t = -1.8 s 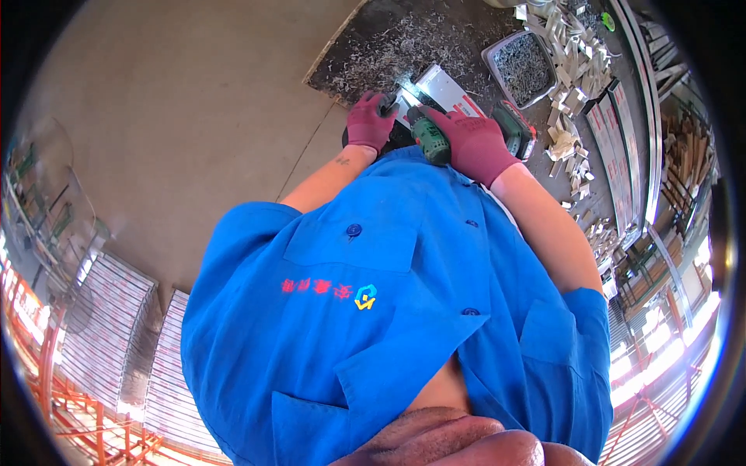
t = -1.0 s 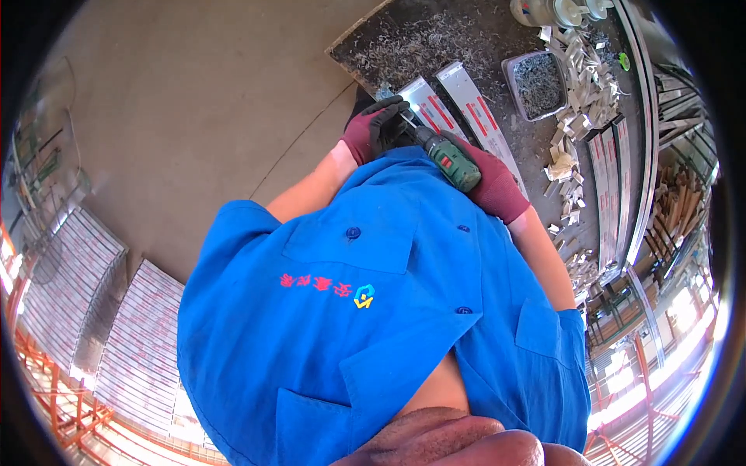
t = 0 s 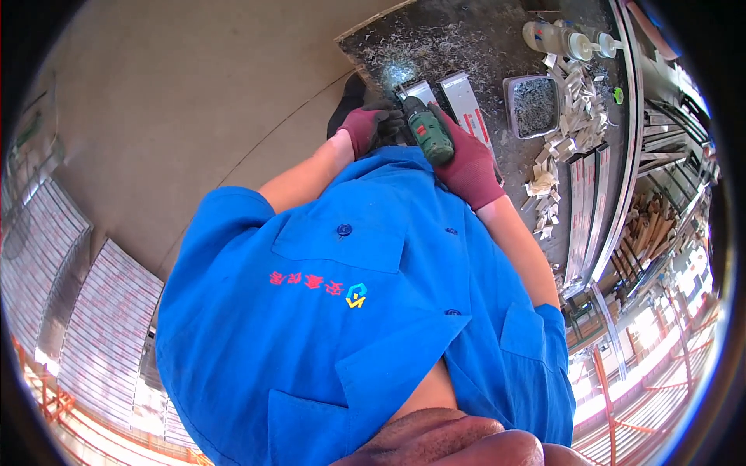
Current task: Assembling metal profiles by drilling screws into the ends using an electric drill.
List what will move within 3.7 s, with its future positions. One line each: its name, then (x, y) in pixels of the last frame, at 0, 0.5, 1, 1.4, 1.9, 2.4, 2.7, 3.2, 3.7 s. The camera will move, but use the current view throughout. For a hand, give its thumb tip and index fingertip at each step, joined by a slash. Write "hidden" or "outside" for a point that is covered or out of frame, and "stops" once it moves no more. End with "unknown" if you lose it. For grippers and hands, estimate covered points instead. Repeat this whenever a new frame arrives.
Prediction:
green cordless drill: (429, 133) (440, 155) (438, 159) (445, 164) (446, 159) (441, 144) (433, 141) (424, 141) (422, 141)
left hand: (390, 113)/(398, 106) (383, 100)/(390, 96) (383, 99)/(393, 96) (393, 104)/(401, 105) (397, 113)/(405, 115) (401, 103)/(398, 92) stops
right hand: (431, 150)/(437, 108) (440, 175)/(441, 129) (435, 179)/(440, 138) (437, 183)/(445, 140) (439, 178)/(449, 135) (441, 163)/(446, 124) (432, 157)/(438, 118) (431, 151)/(433, 115) (433, 150)/(430, 114)

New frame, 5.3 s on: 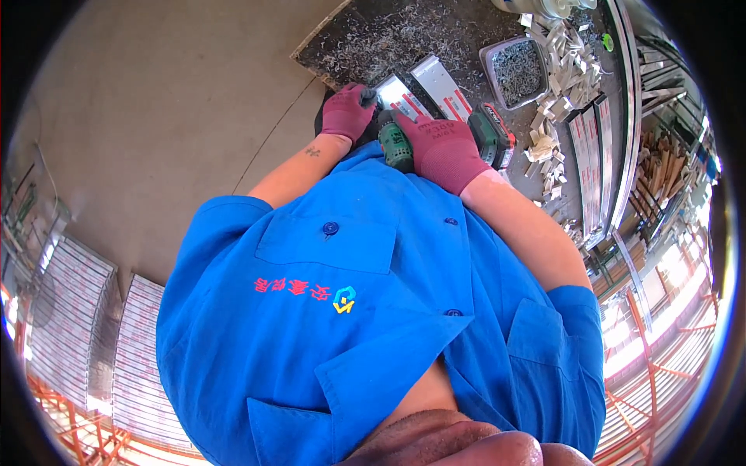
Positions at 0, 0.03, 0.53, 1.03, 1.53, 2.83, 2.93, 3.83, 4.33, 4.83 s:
green cordless drill: (396, 144) (396, 145) (395, 144) (394, 144) (393, 143) (450, 226) (432, 233) (420, 218) (422, 220) (381, 229)
long metal profile with red-printed film: (402, 100) (402, 100) (402, 100) (402, 100) (402, 100) (478, 201) (481, 204) (446, 169) (438, 164) (436, 120)
long metal profile with red-printed film: (444, 92) (444, 92) (444, 92) (444, 92) (444, 92) (511, 205) (512, 206) (475, 166) (467, 162) (452, 96)
left hand: (374, 101)/(369, 95) (374, 101)/(369, 95) (374, 105)/(365, 90) (372, 104)/(367, 95) (372, 104)/(365, 95) (404, 55)/(382, 32) (407, 57)/(388, 38) outside outside unknown
right hand: (411, 150)/(400, 116) (411, 150)/(400, 116) (412, 147)/(400, 118) (411, 141)/(401, 123) (409, 140)/(400, 121) (438, 235)/(457, 220) (420, 239)/(437, 230) (407, 219)/(418, 210) (414, 215)/(419, 210) (373, 227)/(380, 224)

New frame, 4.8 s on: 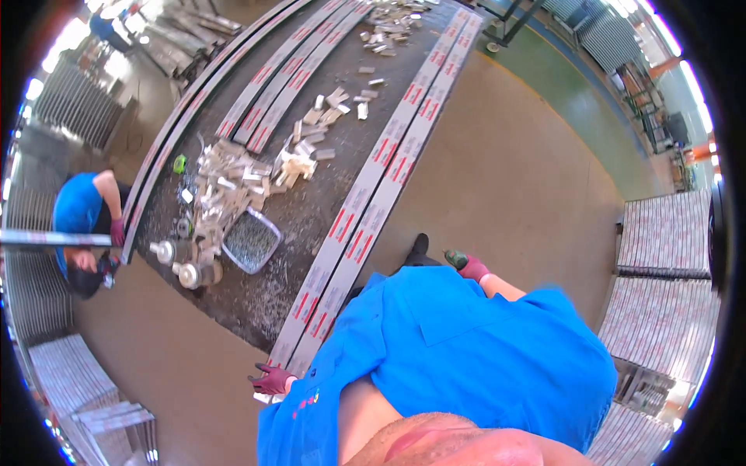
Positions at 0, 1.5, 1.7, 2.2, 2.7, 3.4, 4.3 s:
small aluminium corner connector: hidden hidden hidden hidden (392, 38) (431, 19) (471, 19)
right hand: (453, 273)/(453, 261) (534, 169)/(531, 170) (538, 157)/(535, 159) (550, 116)/(547, 118) unknown

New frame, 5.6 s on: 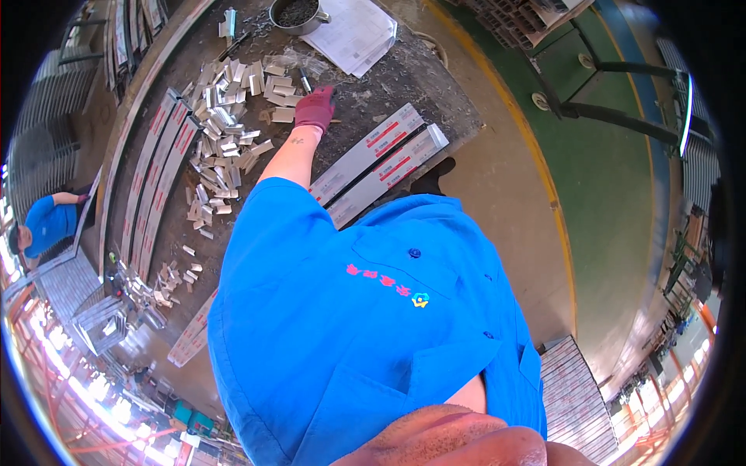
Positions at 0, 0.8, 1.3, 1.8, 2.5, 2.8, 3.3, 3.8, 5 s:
green cordless drill: hidden (504, 241) (496, 229) (478, 235) (475, 237) (477, 233) (471, 220) (463, 199) (464, 189)
left hand: (332, 103)/(327, 91) (368, 104)/(374, 101) (408, 141)/(413, 144) (415, 159)/(425, 156) (415, 175)/(428, 169) (419, 174)/(436, 166) (422, 137)/(435, 126) stops
right hand: (490, 297)/(496, 287) (495, 257)/(507, 237) (488, 245)/(500, 209) (469, 248)/(478, 209) (469, 253)/(473, 214) (468, 251)/(475, 214) (465, 236)/(476, 204) (461, 213)/(473, 187) (461, 202)/(472, 178)

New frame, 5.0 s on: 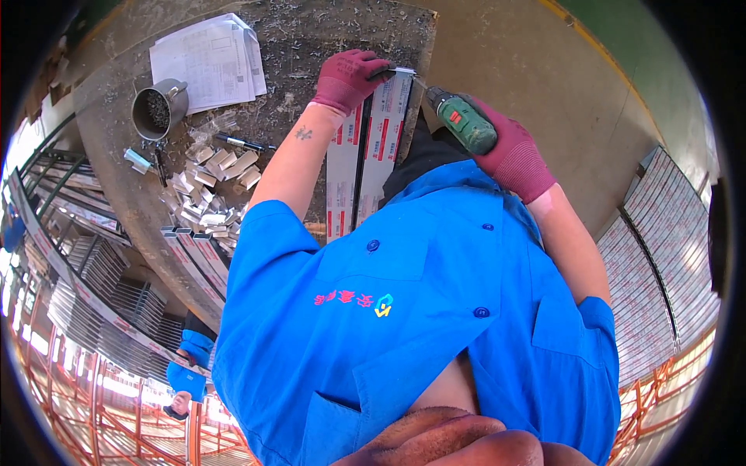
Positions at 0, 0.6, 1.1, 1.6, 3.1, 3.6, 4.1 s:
green cordless drill: (464, 122) (449, 113) (449, 110) (448, 113) (444, 110) (458, 103) (466, 137)
right hand: (471, 141)/(464, 99) (462, 134)/(448, 91) (458, 124)/(448, 92) (454, 124)/(448, 97) (456, 112)/(446, 94) (468, 112)/(451, 84) (481, 153)/(462, 110)

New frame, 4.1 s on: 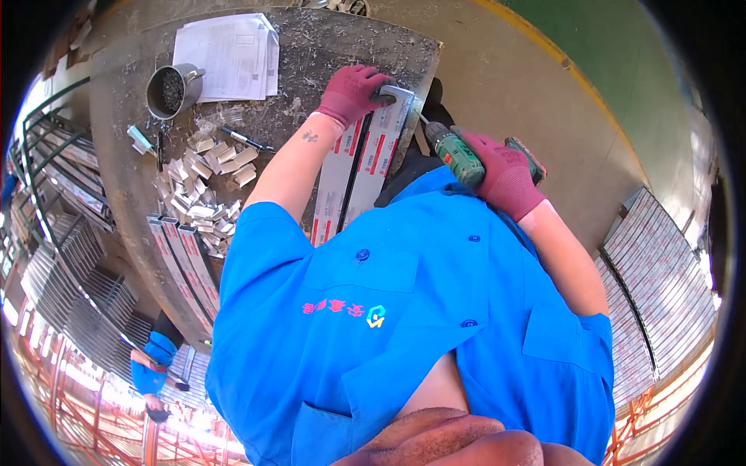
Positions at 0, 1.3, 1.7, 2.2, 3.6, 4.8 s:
green cordless drill: (457, 156) (450, 169) (447, 174) (445, 174) (438, 122) (435, 117)
left hand: (386, 100)/(386, 78) (357, 104)/(369, 92) (372, 123)/(373, 98) (383, 127)/(383, 100) (408, 136)/(401, 117) (411, 140)/(407, 124)
right hand: (469, 172)/(456, 130) (456, 187)/(448, 138) (452, 191)/(446, 147) (451, 190)/(443, 146) (448, 139)/(435, 97) (447, 132)/(429, 91)

